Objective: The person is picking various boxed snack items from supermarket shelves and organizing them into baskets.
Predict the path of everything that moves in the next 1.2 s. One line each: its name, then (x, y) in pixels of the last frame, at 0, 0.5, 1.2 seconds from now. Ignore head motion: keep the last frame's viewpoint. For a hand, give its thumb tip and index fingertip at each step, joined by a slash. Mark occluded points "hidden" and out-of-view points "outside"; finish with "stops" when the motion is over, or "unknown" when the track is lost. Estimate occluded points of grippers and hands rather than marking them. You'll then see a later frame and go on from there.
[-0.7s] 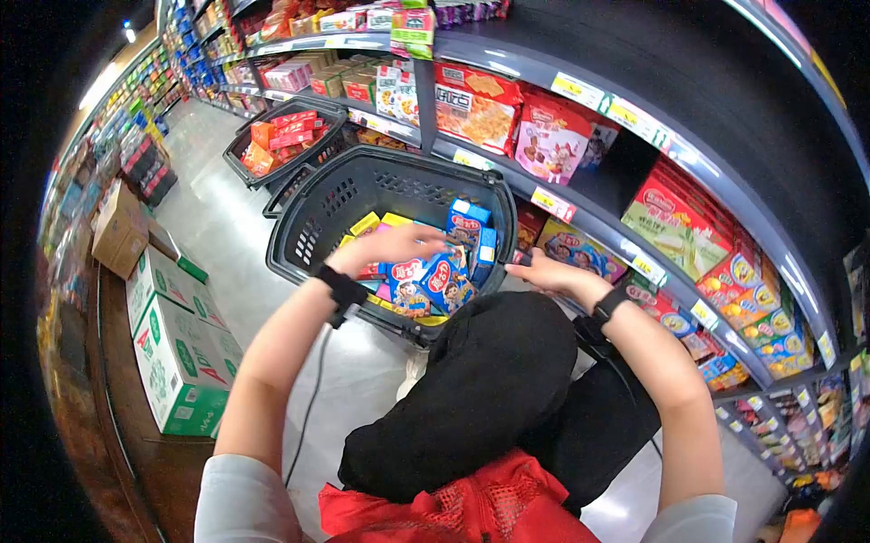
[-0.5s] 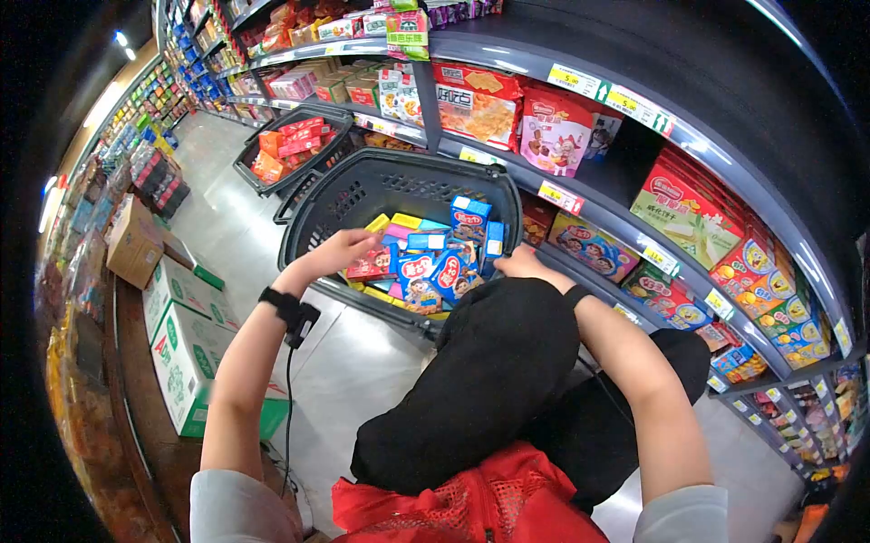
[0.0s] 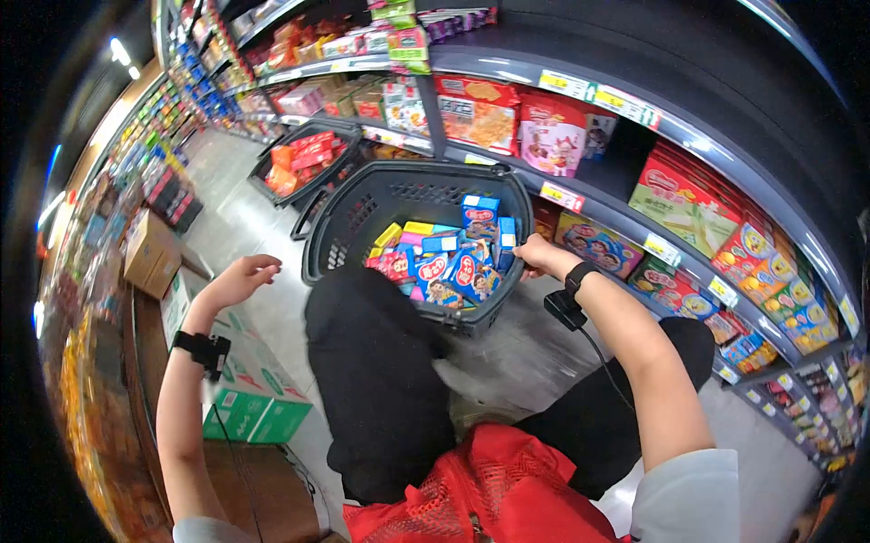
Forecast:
black shopping basket with blue and yellow snack boxes: (419, 247) (505, 278) (605, 302)
left hand: (277, 267)/(282, 264) (399, 207)/(395, 184) (482, 224)/(487, 213)
right hand: (513, 250)/(518, 262) (610, 320)/(617, 333) (687, 343)/(702, 345)

